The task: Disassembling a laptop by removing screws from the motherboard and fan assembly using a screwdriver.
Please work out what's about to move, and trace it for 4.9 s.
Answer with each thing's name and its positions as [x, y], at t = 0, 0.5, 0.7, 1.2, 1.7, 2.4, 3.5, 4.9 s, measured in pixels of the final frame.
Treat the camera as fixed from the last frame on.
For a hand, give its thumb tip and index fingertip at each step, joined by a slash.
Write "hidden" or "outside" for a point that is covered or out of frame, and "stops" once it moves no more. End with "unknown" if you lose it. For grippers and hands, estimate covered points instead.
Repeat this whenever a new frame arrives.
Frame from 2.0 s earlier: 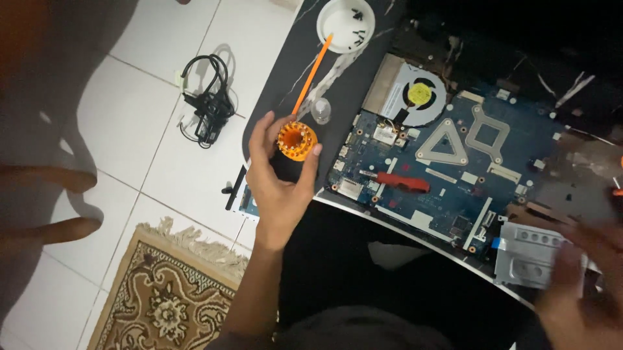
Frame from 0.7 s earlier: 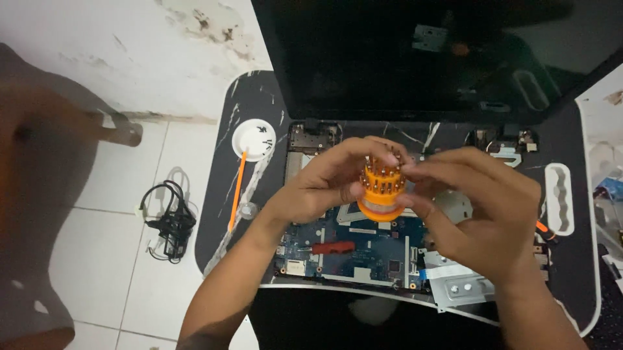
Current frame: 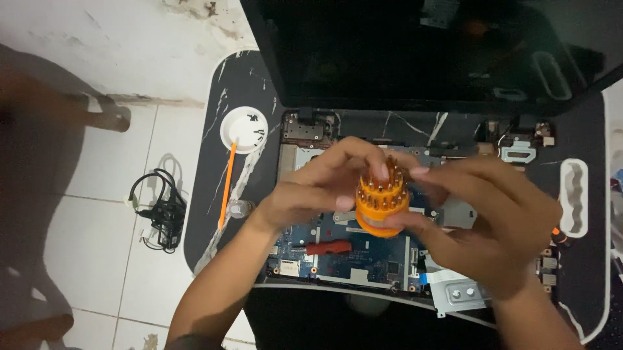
orange screwdriver bit holder: [383, 201] [379, 205] [375, 203] [376, 198] [377, 189] [376, 183] [393, 199] [393, 193]
left hand: [347, 208]/[382, 173] [364, 228]/[366, 187] [360, 234]/[365, 186] [368, 231]/[366, 182] [382, 240]/[379, 182] [399, 214]/[384, 151] [404, 220]/[409, 170] [402, 210]/[394, 162]
right hand: [386, 213]/[421, 173] [375, 231]/[410, 194] [367, 233]/[406, 190] [371, 223]/[409, 189] [402, 203]/[418, 175] [384, 209]/[410, 157] [420, 200]/[418, 153] [383, 222]/[411, 162]

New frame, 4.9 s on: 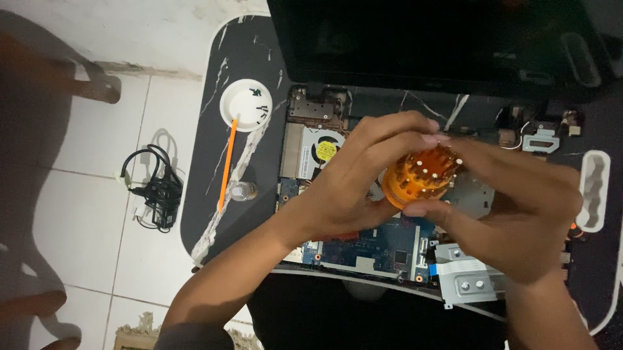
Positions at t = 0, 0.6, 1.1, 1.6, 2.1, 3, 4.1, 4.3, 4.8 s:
orange screwdriver bit holder: [421, 178] [421, 179] [419, 182] [427, 183] [432, 189] [423, 166] [428, 150] [427, 150] [422, 151]
left hand: [426, 197]/[431, 144] [410, 194]/[430, 151] [413, 189]/[424, 155] [419, 184]/[430, 158] [423, 189]/[430, 169] [405, 173]/[410, 170] [295, 192]/[313, 181] stops
right hand: [406, 210]/[445, 144] [412, 212]/[439, 146] [433, 208]/[436, 145] [438, 201]/[433, 144] [457, 197]/[431, 150] [420, 188]/[422, 134] [425, 169]/[430, 116] [423, 169]/[430, 116] [420, 167]/[424, 120]

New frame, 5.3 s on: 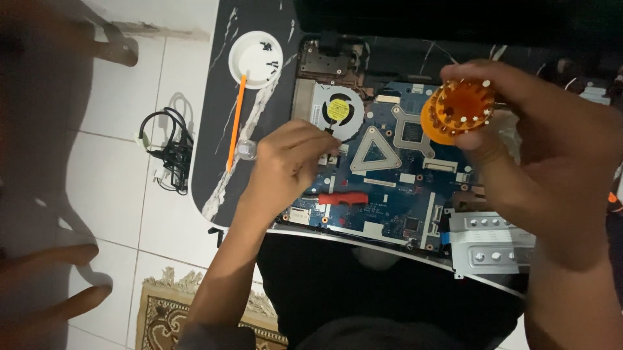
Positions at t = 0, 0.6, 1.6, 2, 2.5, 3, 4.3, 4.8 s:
orange screwdriver bit holder: [458, 110] [459, 109] [457, 112] [453, 114] [453, 114] [448, 119] [474, 133] [496, 152]
left hand: [308, 153]/[337, 147] [330, 146]/[335, 143] [309, 154]/[329, 145] [316, 150]/[333, 147] [326, 144]/[335, 143] [330, 131]/[345, 123] [377, 96]/[375, 67] [376, 103]/[389, 117]
right hand: [451, 129]/[467, 67] [451, 131]/[464, 69] [450, 136]/[467, 72] [449, 137]/[463, 74] [449, 136]/[463, 74] [434, 145]/[449, 81] [496, 146]/[493, 84] [521, 151]/[507, 97]

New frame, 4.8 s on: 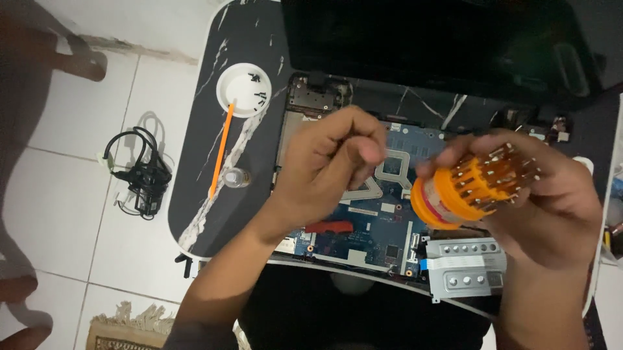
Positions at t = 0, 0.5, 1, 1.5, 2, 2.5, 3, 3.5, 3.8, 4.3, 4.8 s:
orange screwdriver bit holder: [467, 190] [491, 206] [491, 198] [452, 171] [443, 169] [436, 170] [428, 168] [425, 166] [440, 156] [466, 166] [451, 169]
left hand: [372, 147]/[380, 157] [362, 119]/[377, 130] [363, 167]/[398, 158] [411, 175]/[427, 165] [419, 184]/[437, 180] [408, 179]/[428, 171] [410, 174]/[435, 141] [411, 200]/[414, 138] [439, 189]/[429, 121] [456, 219]/[489, 120] [450, 208]/[455, 132]
right hand: [487, 190]/[476, 145] [524, 218]/[501, 169] [523, 217]/[504, 153] [471, 181]/[460, 133] [445, 194]/[443, 139] [434, 192]/[434, 140] [428, 195]/[435, 134] [417, 201]/[444, 130] [448, 181]/[448, 119] [501, 163]/[484, 109] [479, 161]/[465, 118]

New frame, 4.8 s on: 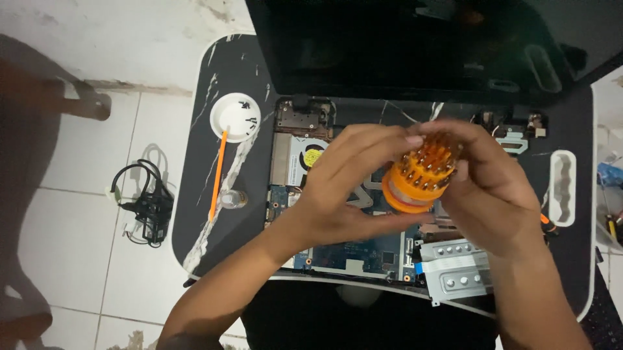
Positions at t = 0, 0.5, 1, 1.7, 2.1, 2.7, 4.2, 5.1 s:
orange screwdriver bit holder: [422, 175] [429, 161] [427, 170] [432, 171] [434, 174] [431, 175] [477, 133] [399, 204]
left hand: [425, 211]/[414, 141] [421, 207]/[409, 146] [422, 209]/[416, 156] [420, 214]/[414, 172] [423, 211]/[424, 186] [420, 203]/[434, 207] [310, 130]/[268, 76] [392, 234]/[413, 170]
right hand: [448, 165]/[429, 127] [448, 166]/[433, 118] [443, 169]/[428, 130] [455, 176]/[433, 129] [458, 173]/[425, 125] [456, 174]/[426, 135] [516, 144]/[500, 95] [423, 221]/[423, 200]

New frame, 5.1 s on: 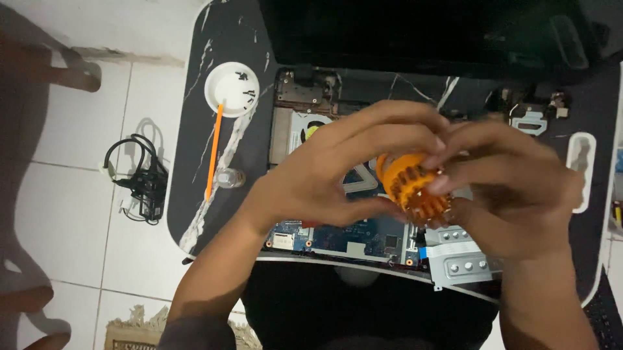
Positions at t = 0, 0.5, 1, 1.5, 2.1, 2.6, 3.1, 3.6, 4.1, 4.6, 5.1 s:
orange screwdriver bit holder: [414, 187] [416, 174] [415, 164] [413, 163] [412, 155] [411, 150] [411, 152] [429, 159] [453, 185] [454, 190] [459, 203]
left hand: [403, 219]/[435, 151] [415, 210]/[434, 139] [379, 175]/[433, 145] [372, 171]/[417, 137] [385, 173]/[414, 124] [406, 192]/[410, 111] [419, 196]/[417, 126] [427, 220]/[450, 145] [427, 189]/[459, 154] [431, 194]/[462, 161] [432, 208]/[464, 173]
right hand: [437, 205]/[440, 183] [434, 202]/[445, 149] [425, 190]/[456, 136] [416, 190]/[452, 132] [419, 179]/[448, 130] [436, 167]/[443, 120] [438, 173]/[442, 119] [449, 171]/[436, 113] [497, 178]/[467, 141] [499, 181]/[451, 126] [503, 204]/[460, 141]

